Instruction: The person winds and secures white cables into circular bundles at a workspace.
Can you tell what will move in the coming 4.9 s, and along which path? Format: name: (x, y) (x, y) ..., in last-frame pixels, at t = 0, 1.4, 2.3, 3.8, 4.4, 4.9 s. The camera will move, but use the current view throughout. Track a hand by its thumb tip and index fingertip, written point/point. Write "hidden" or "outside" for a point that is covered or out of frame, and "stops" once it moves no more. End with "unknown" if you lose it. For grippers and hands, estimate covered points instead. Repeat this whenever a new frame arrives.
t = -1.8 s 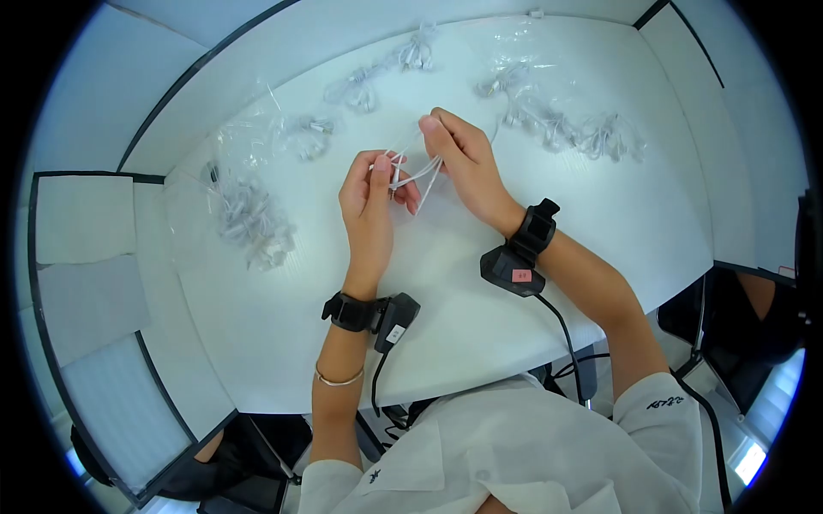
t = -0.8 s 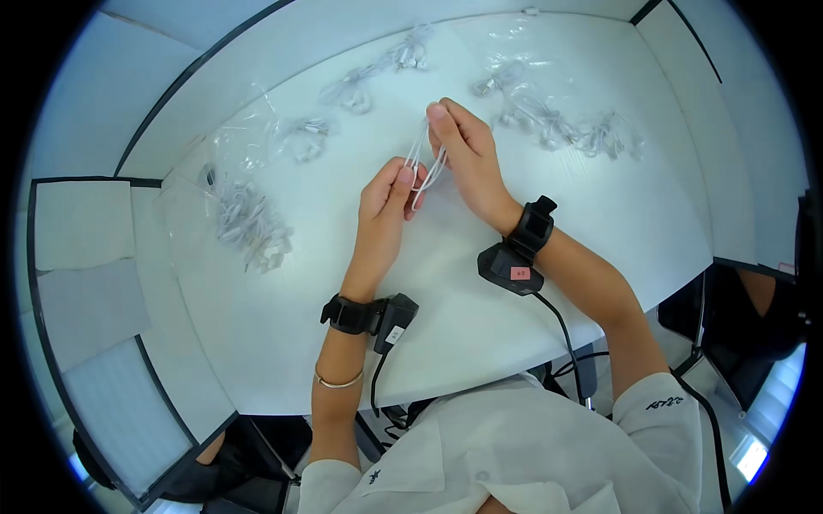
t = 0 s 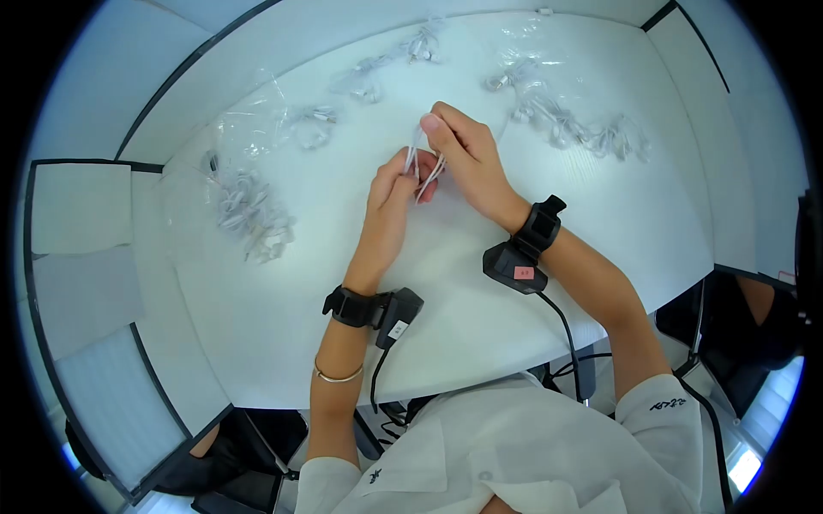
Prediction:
white cable: (423, 163) (370, 176) (357, 180) (399, 143) (407, 139) (407, 137)
left hand: (414, 174)/(436, 174) (335, 149)/(351, 168) (322, 156)/(345, 169) (397, 143)/(409, 161) (391, 143)/(414, 170) (395, 142)/(401, 179)
right hand: (429, 117)/(440, 147) (399, 178)/(409, 171) (412, 151)/(411, 139) (422, 142)/(408, 138) (421, 137)/(417, 126) (430, 122)/(425, 110)

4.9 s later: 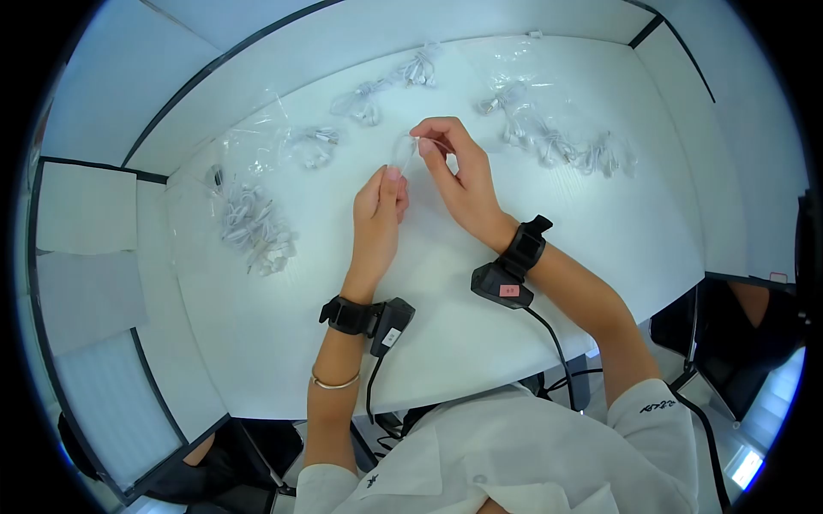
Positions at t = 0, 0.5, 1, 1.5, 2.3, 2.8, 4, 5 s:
white cable: (403, 159) (358, 159) (371, 165) (386, 163) (414, 163) (364, 174) (403, 159) (409, 166)
left hand: (392, 164)/(397, 198) (353, 168)/(366, 195) (361, 167)/(387, 186) (375, 166)/(391, 194) (412, 174)/(421, 202) (354, 159)/(368, 188) (398, 170)/(399, 193) (383, 164)/(387, 200)
right hand: (424, 145)/(420, 134) (407, 171)/(406, 166) (396, 198)/(389, 199) (411, 165)/(404, 167) (429, 139)/(433, 152) (410, 163)/(417, 179) (411, 148)/(406, 157) (437, 125)/(440, 160)

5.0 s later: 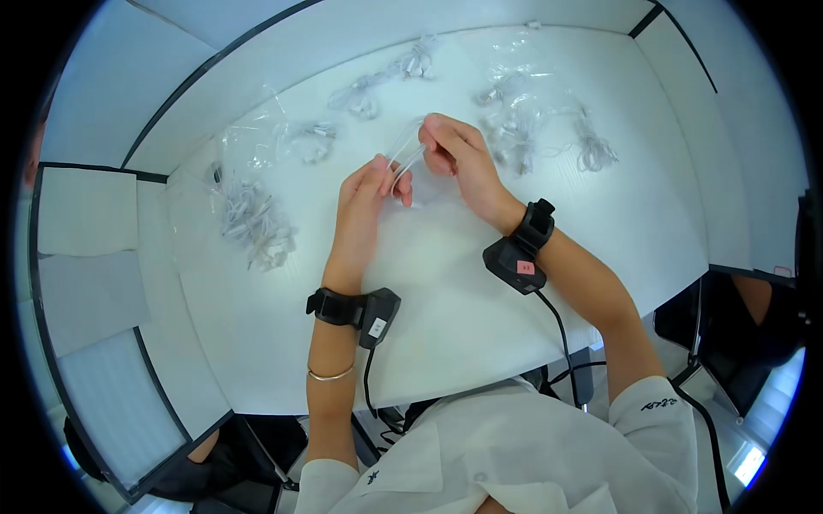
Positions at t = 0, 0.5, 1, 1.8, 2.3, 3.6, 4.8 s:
white cable: (405, 158) (413, 155) (409, 153) (410, 153) (420, 153) (423, 154) (388, 152)
left hand: (379, 157)/(384, 193) (388, 157)/(390, 196) (382, 154)/(385, 194) (389, 156)/(389, 192) (399, 161)/(397, 196) (445, 185)/(436, 168) (383, 159)/(390, 192)
right hand: (432, 116)/(436, 151) (443, 107)/(444, 143) (442, 110)/(440, 146) (441, 109)/(442, 143) (442, 102)/(449, 135) (424, 112)/(446, 150) (419, 119)/(402, 132)

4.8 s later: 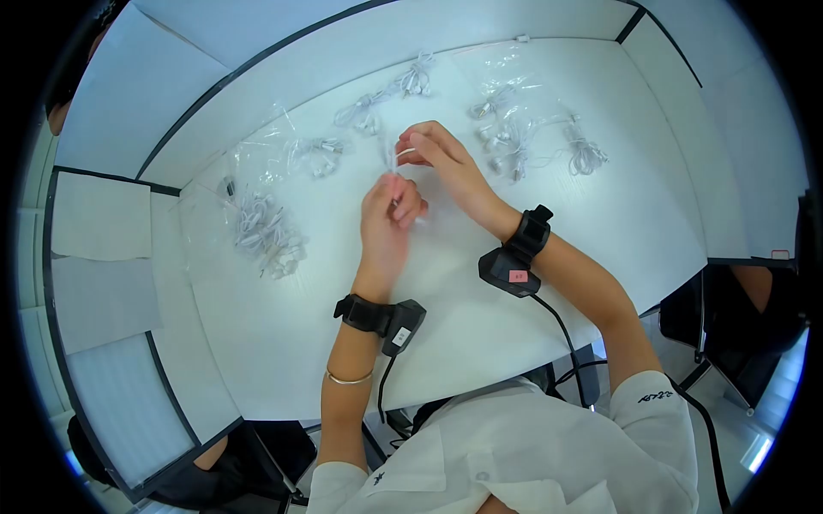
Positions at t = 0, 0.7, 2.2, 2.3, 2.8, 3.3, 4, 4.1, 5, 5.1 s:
white cable: (392, 164) (373, 192) (396, 169) (392, 171) (451, 203) (452, 202) (445, 192) (447, 193) (399, 172) (408, 177)
left hand: (388, 171)/(395, 201) (345, 170)/(363, 190) (388, 173)/(397, 202) (385, 173)/(392, 204) (439, 208)/(418, 237) (438, 205)/(421, 231) (437, 199)/(428, 226) (440, 199)/(429, 226) (391, 175)/(400, 205) (400, 176)/(411, 207)
right hand: (419, 133)/(405, 145) (396, 190)/(399, 181) (409, 175)/(426, 184) (418, 161)/(439, 173) (430, 161)/(461, 174) (428, 161)/(455, 170) (428, 148)/(448, 157) (428, 151)/(448, 159) (418, 180)/(428, 180) (417, 178)/(427, 178)

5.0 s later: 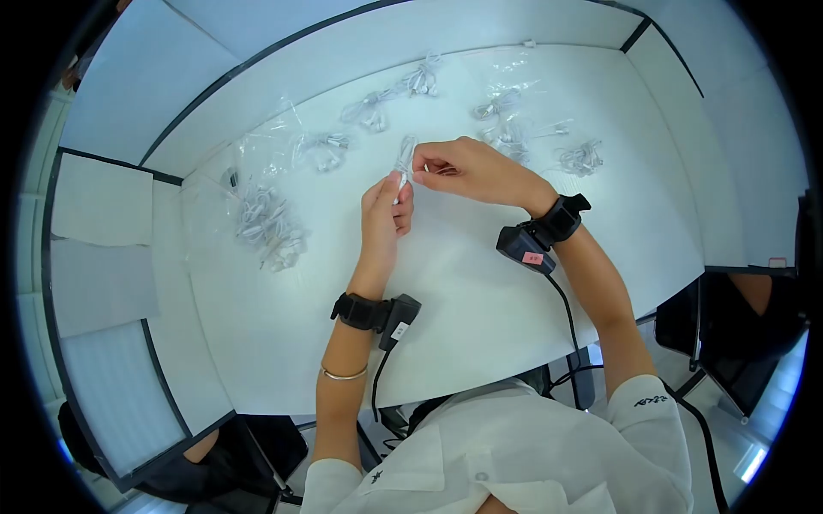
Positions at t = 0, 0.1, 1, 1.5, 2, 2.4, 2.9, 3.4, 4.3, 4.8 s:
white cable: (404, 167) (412, 173) (432, 177) (398, 163) (395, 161) (409, 169) (400, 166) (412, 170) (447, 190) (461, 207)
left hand: (396, 171)/(403, 200) (404, 172)/(413, 203) (432, 187)/(424, 209) (389, 172)/(397, 200) (383, 167)/(394, 201) (391, 166)/(400, 203) (384, 168)/(394, 207) (391, 167)/(393, 213) (431, 184)/(407, 224) (456, 200)/(424, 227)
right hand: (423, 176)/(432, 176) (421, 174)/(431, 174) (426, 162)/(435, 161) (427, 169)/(437, 167) (426, 183)/(431, 181) (427, 198)/(438, 190) (431, 185)/(442, 179) (423, 183)/(431, 179) (445, 179)/(438, 181) (437, 167)/(429, 177)

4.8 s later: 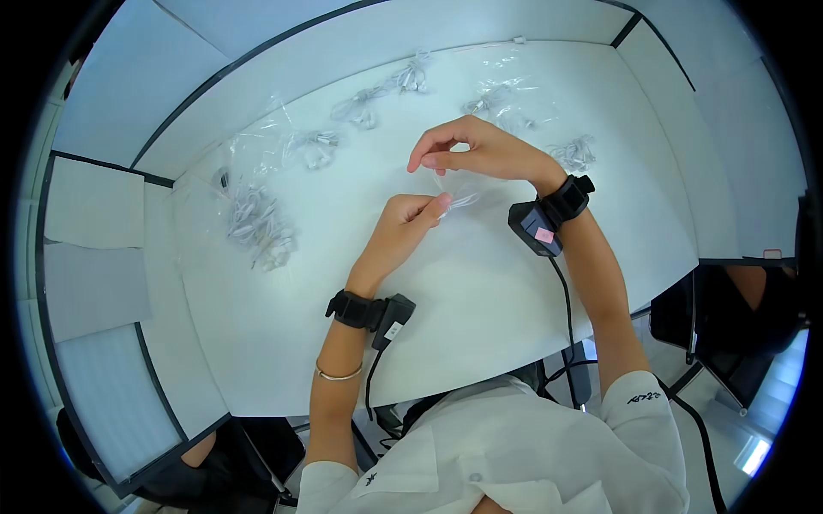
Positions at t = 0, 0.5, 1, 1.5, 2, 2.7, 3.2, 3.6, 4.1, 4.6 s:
white cable: (453, 202) (436, 175) (398, 170) (431, 183) (431, 185) (425, 180) (413, 166) (399, 162) stops
left hand: (447, 195)/(415, 224) (440, 187)/(444, 185) (396, 169)/(396, 178) (422, 181)/(429, 200) (425, 180)/(438, 198) (431, 188)/(437, 179) (409, 173)/(414, 180) (388, 162)/(405, 173) (382, 164)/(401, 173) (378, 163)/(399, 178)
right hand: (428, 162)/(420, 172) (424, 165)/(414, 169) (424, 168)/(421, 160) (428, 150)/(433, 148) (419, 151)/(425, 149) (416, 163)/(423, 162) (427, 153)/(433, 150) (428, 167)/(432, 164) (430, 180)/(437, 176) (418, 175)/(428, 174)

